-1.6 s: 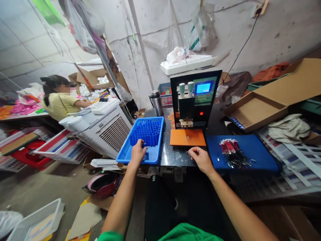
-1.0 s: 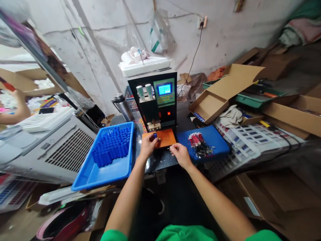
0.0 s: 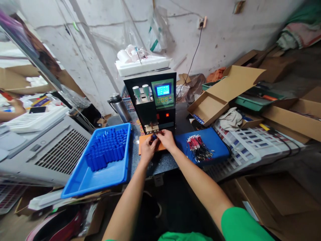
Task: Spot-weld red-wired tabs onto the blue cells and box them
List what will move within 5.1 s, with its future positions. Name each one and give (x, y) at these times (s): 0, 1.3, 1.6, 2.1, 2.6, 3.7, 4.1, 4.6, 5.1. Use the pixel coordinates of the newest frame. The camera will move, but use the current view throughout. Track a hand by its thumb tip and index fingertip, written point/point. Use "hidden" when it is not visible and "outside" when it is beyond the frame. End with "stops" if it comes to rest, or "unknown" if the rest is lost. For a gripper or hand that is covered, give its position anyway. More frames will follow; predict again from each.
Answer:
red wire lead with tabs: (157, 134) (157, 134) (158, 137) (159, 139) stops
left hand: (157, 139)/(158, 137) (158, 140)/(158, 137) (157, 140)/(158, 137) (154, 143)/(153, 138) (156, 149)/(157, 150) (159, 145)/(158, 137) (158, 141)/(157, 137) (159, 141)/(158, 138) (159, 138)/(155, 138)
right hand: (156, 133)/(157, 135) (156, 133)/(157, 135) (158, 138)/(160, 140) (158, 137)/(162, 142) (158, 138)/(162, 142) (163, 135)/(165, 138) stops

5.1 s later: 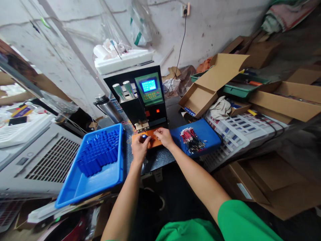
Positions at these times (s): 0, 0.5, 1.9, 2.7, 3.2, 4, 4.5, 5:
blue cylindrical battery cell: (143, 138) (146, 136) (146, 136) (146, 136) (146, 136) (163, 124) (184, 101) (182, 106)
red wire lead with tabs: (152, 135) (153, 134) (148, 133) (148, 133) (148, 133) (167, 122) hidden hidden
right hand: (154, 132)/(155, 135) (154, 132)/(155, 135) (147, 132)/(148, 134) (147, 132)/(149, 134) (147, 132)/(148, 135) (164, 122)/(164, 119) (183, 102)/(182, 100) (182, 103)/(182, 106)

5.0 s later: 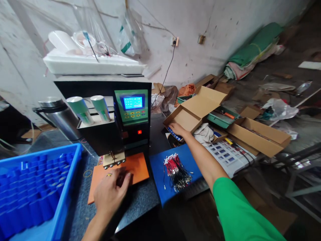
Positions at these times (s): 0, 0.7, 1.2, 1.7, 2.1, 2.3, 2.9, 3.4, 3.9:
red wire lead with tabs: hidden hidden hidden hidden (163, 159) (157, 173) (134, 216) outside outside
left hand: (128, 173)/(124, 171) (130, 173)/(125, 171) (130, 173)/(126, 170) (129, 177)/(128, 172) (128, 178)/(128, 173) (129, 189)/(132, 180) (131, 228)/(132, 223) outside/(110, 240) outside
right hand: (169, 126)/(169, 129) (168, 125)/(168, 127) (167, 139)/(166, 139) (165, 160)/(164, 156) (162, 155)/(162, 159) (159, 165)/(159, 163) (136, 208)/(139, 203) outside/(126, 236) outside/(136, 233)

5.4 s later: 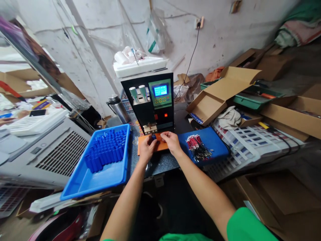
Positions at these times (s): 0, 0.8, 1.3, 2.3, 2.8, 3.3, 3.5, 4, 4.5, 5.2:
red wire lead with tabs: (160, 136) (155, 134) (155, 134) (156, 134) (157, 138) (159, 139) (159, 139) (159, 139) (156, 145) (161, 138)
left hand: (157, 139)/(157, 137) (156, 139)/(156, 135) (156, 139)/(156, 135) (157, 139)/(156, 136) (157, 139)/(156, 136) (149, 148)/(150, 147) (152, 148)/(153, 150) (154, 148)/(154, 151) (156, 146)/(157, 150) (157, 142)/(156, 140)
right hand: (161, 134)/(161, 136) (155, 133)/(154, 135) (155, 133)/(154, 135) (155, 133)/(155, 135) (158, 137)/(160, 141) (158, 137)/(162, 141) (158, 136)/(161, 140) (158, 136)/(161, 139) (156, 145)/(158, 145) (160, 137)/(163, 140)

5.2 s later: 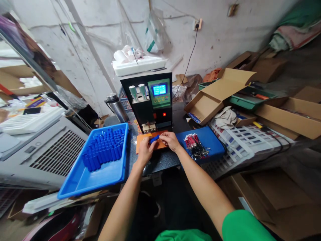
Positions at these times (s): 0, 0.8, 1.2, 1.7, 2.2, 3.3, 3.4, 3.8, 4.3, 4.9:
blue cylindrical battery cell: (154, 139) (152, 136) (151, 137) (152, 136) (151, 137) (151, 137) (151, 137) (153, 136) (163, 132) (188, 107)
red wire lead with tabs: (160, 137) (160, 135) (159, 135) (155, 134) (154, 134) (154, 134) (154, 134) (156, 136) (166, 135) hidden
left hand: (156, 141)/(154, 139) (156, 138)/(155, 136) (155, 138)/(155, 136) (154, 139)/(155, 133) (153, 139)/(153, 132) (153, 139)/(155, 134) (153, 139)/(155, 134) (155, 140)/(155, 136) (155, 140)/(153, 137) (156, 140)/(155, 139)
right hand: (159, 136)/(161, 139) (159, 131)/(162, 135) (158, 131)/(160, 135) (155, 131)/(157, 135) (152, 132)/(154, 135) (152, 132)/(154, 135) (151, 132)/(154, 135) (154, 138)/(154, 138) (162, 132)/(161, 129) (188, 107)/(187, 107)

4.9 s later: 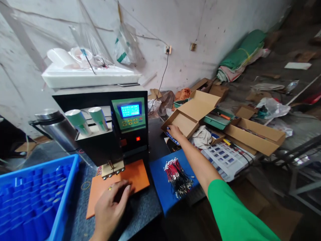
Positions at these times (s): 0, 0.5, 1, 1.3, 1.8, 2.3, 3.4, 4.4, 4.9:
blue cylindrical battery cell: hidden hidden hidden hidden hidden hidden hidden outside (104, 197)
red wire lead with tabs: hidden hidden hidden hidden hidden (167, 161) (121, 221) (140, 240) (150, 209)
open cardboard box with lid: (188, 118) (188, 118) (189, 121) (176, 161) stops
left hand: (130, 188)/(129, 183) (131, 186)/(129, 182) (132, 184)/(130, 181) (132, 185)/(131, 181) (131, 187)/(131, 181) (132, 186)/(131, 180) (124, 230)/(126, 229) outside (112, 197)/(109, 185)
right hand: (168, 129)/(167, 128) (166, 128)/(165, 131) (170, 128)/(169, 128) (167, 164)/(166, 165) (168, 170)/(165, 167) (165, 159)/(165, 161) (121, 227)/(126, 220) (136, 240)/(141, 236) (146, 214)/(148, 214)

